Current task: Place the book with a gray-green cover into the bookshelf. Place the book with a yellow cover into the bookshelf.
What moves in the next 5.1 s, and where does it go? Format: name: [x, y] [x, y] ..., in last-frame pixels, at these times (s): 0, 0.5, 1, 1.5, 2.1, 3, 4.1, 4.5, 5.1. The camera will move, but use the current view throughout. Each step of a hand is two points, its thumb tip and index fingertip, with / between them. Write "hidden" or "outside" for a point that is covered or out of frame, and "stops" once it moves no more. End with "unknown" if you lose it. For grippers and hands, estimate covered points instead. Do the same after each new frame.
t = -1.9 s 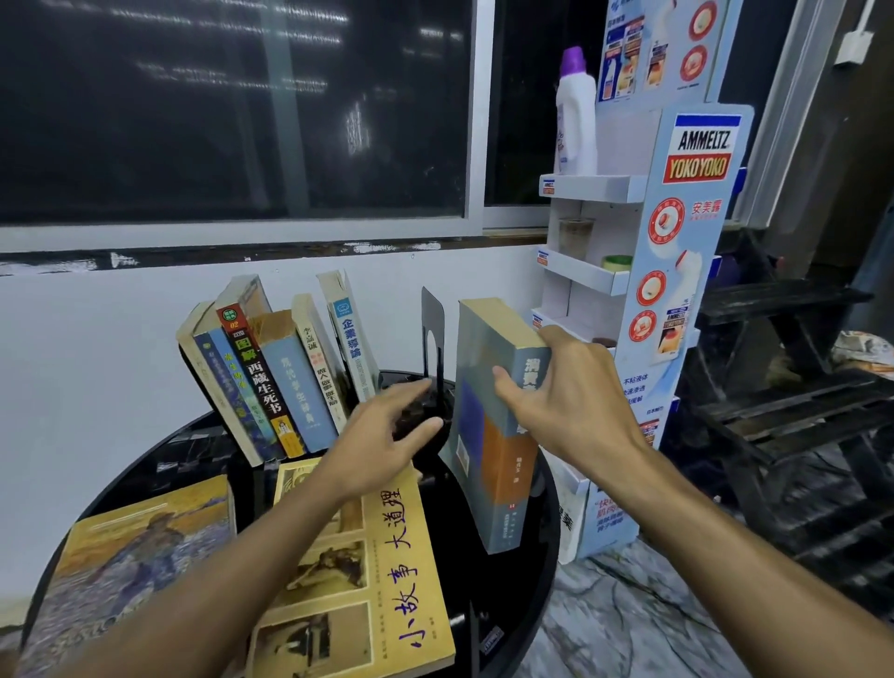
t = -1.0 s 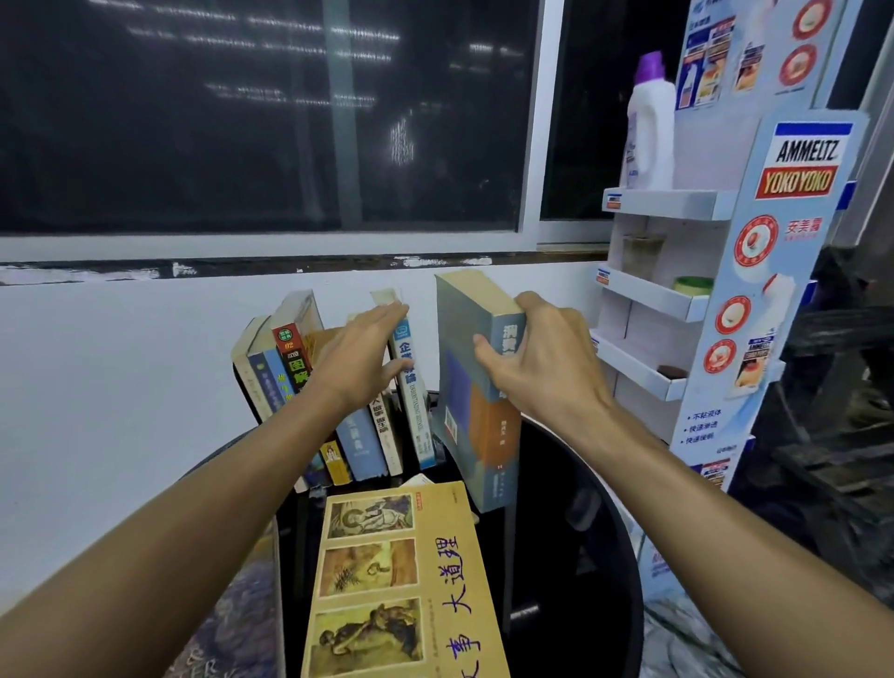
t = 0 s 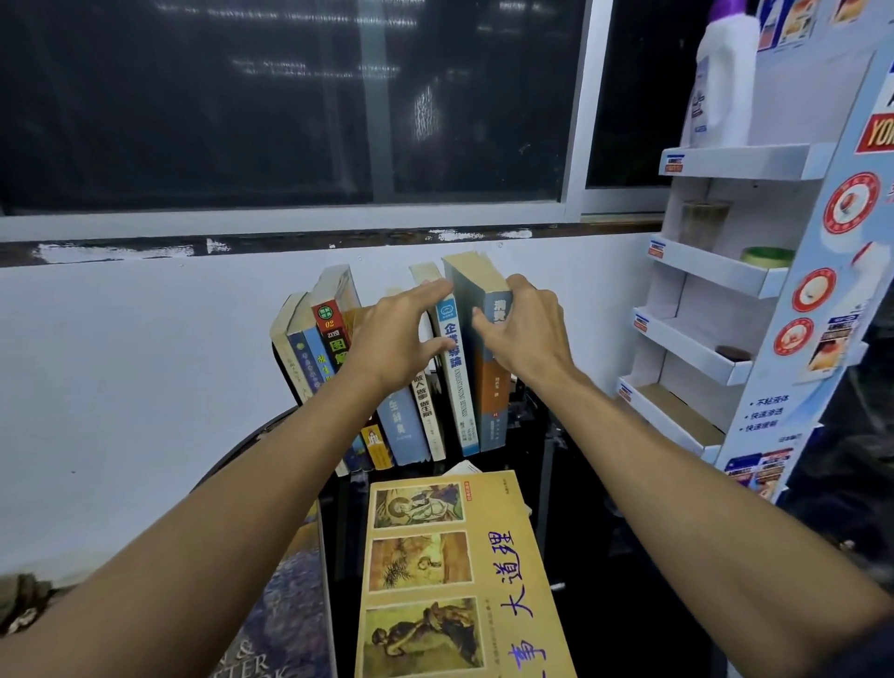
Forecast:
gray-green book with orange band: [483, 356] [488, 360] [489, 365] [489, 366] [483, 298] stops
yellow book with four pictures: [454, 584] [454, 584] [454, 584] [454, 584] [454, 584] [457, 604] [458, 543] [441, 443] [436, 427]
left hand: [455, 342]/[447, 276] [457, 342]/[447, 273] [460, 339]/[450, 270] [461, 338]/[457, 278] [440, 393]/[433, 333] [388, 555]/[360, 522] [374, 517]/[365, 461] [352, 432]/[334, 374] [361, 439]/[358, 380]
right hand: [473, 304]/[501, 292] [473, 310]/[489, 270] [484, 340]/[483, 279] [482, 339]/[481, 279] [491, 383]/[502, 304] [507, 551]/[525, 533] [514, 493]/[527, 477] [503, 408]/[517, 378] [498, 402]/[512, 367]

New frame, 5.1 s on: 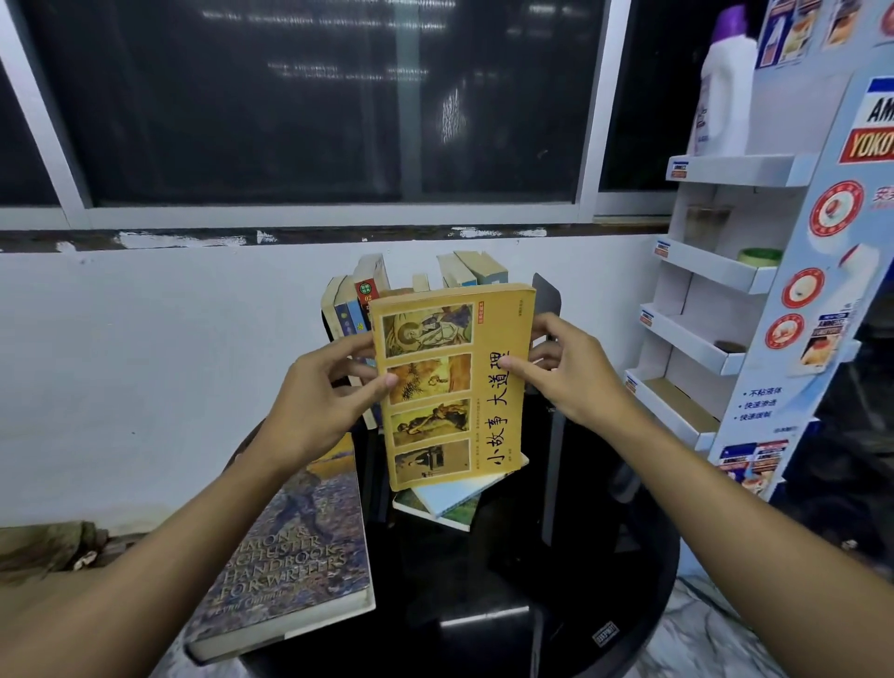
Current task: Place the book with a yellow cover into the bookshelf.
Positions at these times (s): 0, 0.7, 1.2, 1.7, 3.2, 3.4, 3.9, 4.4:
yellow book with four pictures: [451, 384] [451, 391] [478, 400] [492, 393] [546, 339] [534, 329] [520, 330] [516, 333]
left hand: [395, 378]/[393, 335] [442, 448]/[437, 394] [483, 483]/[464, 388] [509, 474]/[472, 395] [491, 309]/[500, 265] stops
right hand: [501, 359]/[514, 333] [413, 382]/[472, 310] [466, 366]/[493, 311] [505, 340]/[520, 315] [558, 279]/[572, 266] [544, 279]/[557, 263] [519, 289]/[532, 276] [513, 293]/[519, 263]

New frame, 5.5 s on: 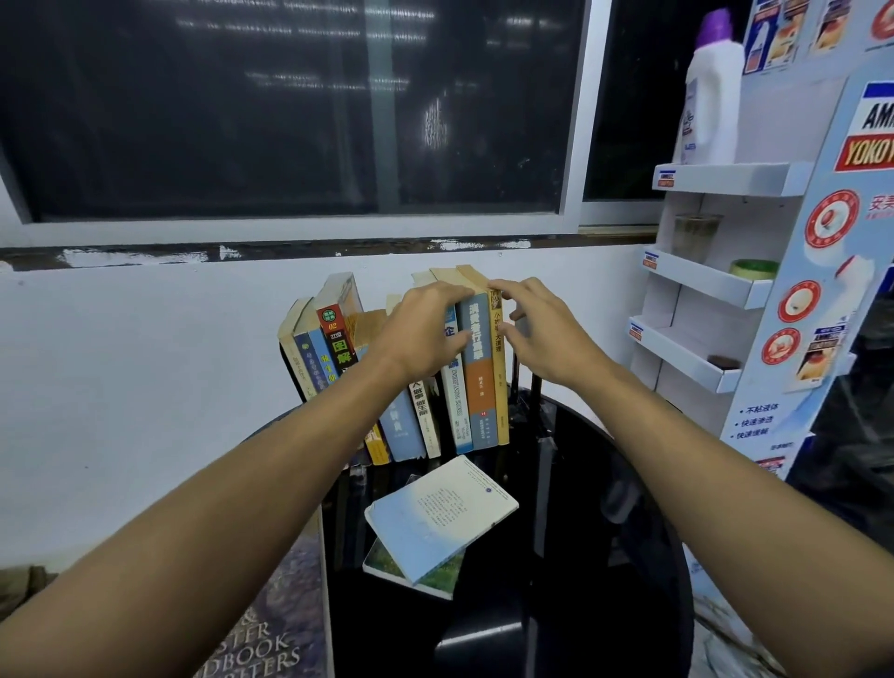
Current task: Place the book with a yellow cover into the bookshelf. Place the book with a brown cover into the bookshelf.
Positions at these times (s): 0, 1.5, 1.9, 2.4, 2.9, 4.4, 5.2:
yellow book with four pictures: [497, 363] [481, 379] stops
brown painted-cover handbook: [279, 608] [239, 617] [241, 615] [225, 586] [188, 536] [188, 603] [273, 570]
left hand: [468, 324]/[470, 282] [180, 626]/[163, 572] [182, 624]/[166, 624] [141, 635]/[141, 544] [122, 612]/[57, 497] outside/[158, 564] [306, 676]/[243, 541]
right hand: [497, 323]/[491, 279] [260, 585]/[301, 509] [263, 586]/[305, 498] [252, 561]/[268, 463] [235, 530]/[237, 423] [138, 623]/[159, 482] [241, 576]/[269, 426]

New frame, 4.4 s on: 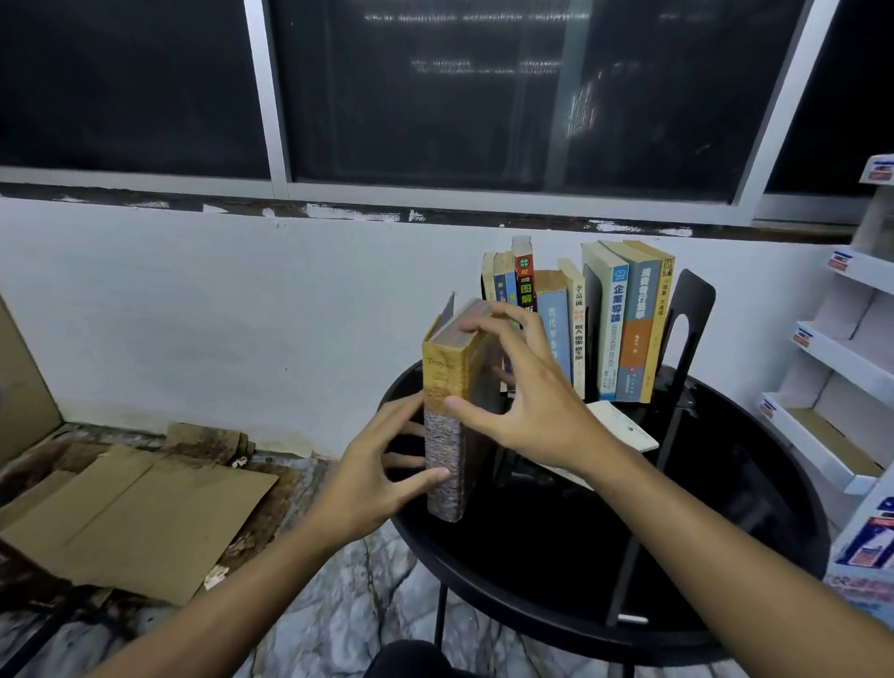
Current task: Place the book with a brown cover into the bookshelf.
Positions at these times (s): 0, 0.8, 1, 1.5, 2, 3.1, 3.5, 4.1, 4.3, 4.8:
brown painted-cover handbook: [458, 408] [506, 405] [509, 406] [516, 400] [630, 392] [752, 385] [733, 369] [714, 333] [702, 321] [679, 322]
left hand: [446, 468]/[433, 388] [509, 484]/[483, 388] [514, 484]/[486, 387] [521, 474]/[499, 383] [544, 396]/[539, 329] [660, 294]/[675, 265] [644, 283]/[656, 267] [638, 280]/[652, 268] [636, 280]/[651, 269] [638, 279]/[650, 255]
right hand: [448, 401]/[461, 328] [506, 389]/[521, 311] [494, 372]/[529, 308] [522, 348]/[550, 336] [649, 321]/[675, 316] [773, 321]/[806, 328] [747, 306]/[777, 313] [714, 269]/[749, 276] [701, 263]/[733, 267] [682, 280]/[707, 281]

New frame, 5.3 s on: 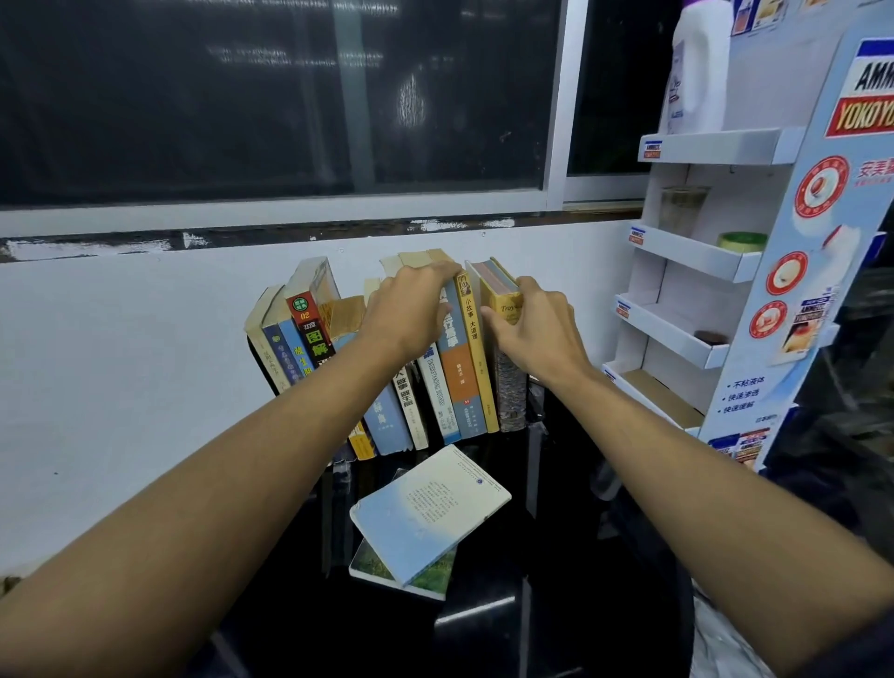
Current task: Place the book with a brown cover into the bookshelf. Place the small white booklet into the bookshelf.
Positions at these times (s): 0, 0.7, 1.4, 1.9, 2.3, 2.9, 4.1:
small white and blue booklet: [430, 512] [430, 512] [430, 512] [430, 506] [428, 506] [428, 511] [424, 470]
left hand: [451, 298]/[459, 262] [460, 298]/[471, 265] [462, 336]/[466, 287] [408, 485]/[414, 437] [391, 509]/[392, 469] [407, 495]/[388, 484] [407, 444]/[409, 407]
right hand: [486, 304]/[514, 286] [499, 307]/[489, 277] [502, 343]/[500, 285] [479, 500]/[481, 455] [472, 525]/[488, 480] [476, 486]/[494, 463] [447, 429]/[464, 419]

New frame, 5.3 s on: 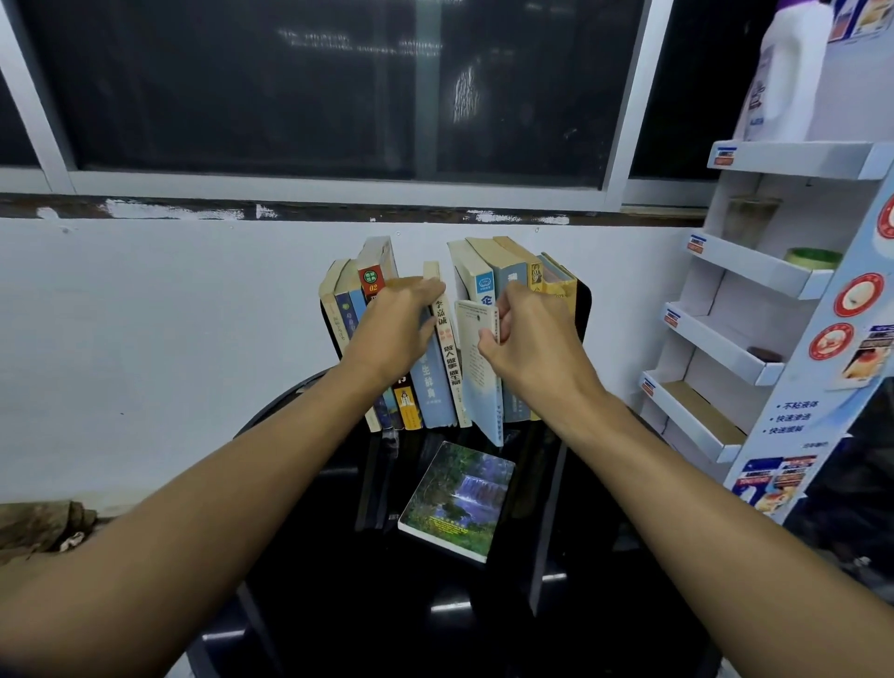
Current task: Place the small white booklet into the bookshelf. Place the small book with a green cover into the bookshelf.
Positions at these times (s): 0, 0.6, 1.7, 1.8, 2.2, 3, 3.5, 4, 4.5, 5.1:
small white and blue booklet: [481, 372] [465, 355] [460, 369] [460, 369] [459, 367] [473, 366] stops
small green waterfall book: [458, 500] [458, 500] [458, 500] [458, 500] [458, 500] [458, 500] [461, 501] [478, 502] [478, 485] [478, 456]
left hand: [429, 321]/[432, 300] [431, 319]/[438, 304] [429, 320]/[437, 294] [429, 321]/[435, 296] [428, 322]/[434, 298] [428, 453]/[429, 431] [430, 473]/[429, 476] [445, 466]/[430, 451] [450, 470]/[441, 453] [459, 431]/[452, 391]
right hand: [486, 322]/[498, 317] [473, 320]/[481, 319] [464, 370]/[461, 332] [469, 375]/[459, 331] [468, 369]/[454, 326] [506, 463]/[510, 448] [512, 488]/[506, 466] [505, 467]/[505, 453] [494, 450]/[506, 421] [488, 409]/[507, 400]

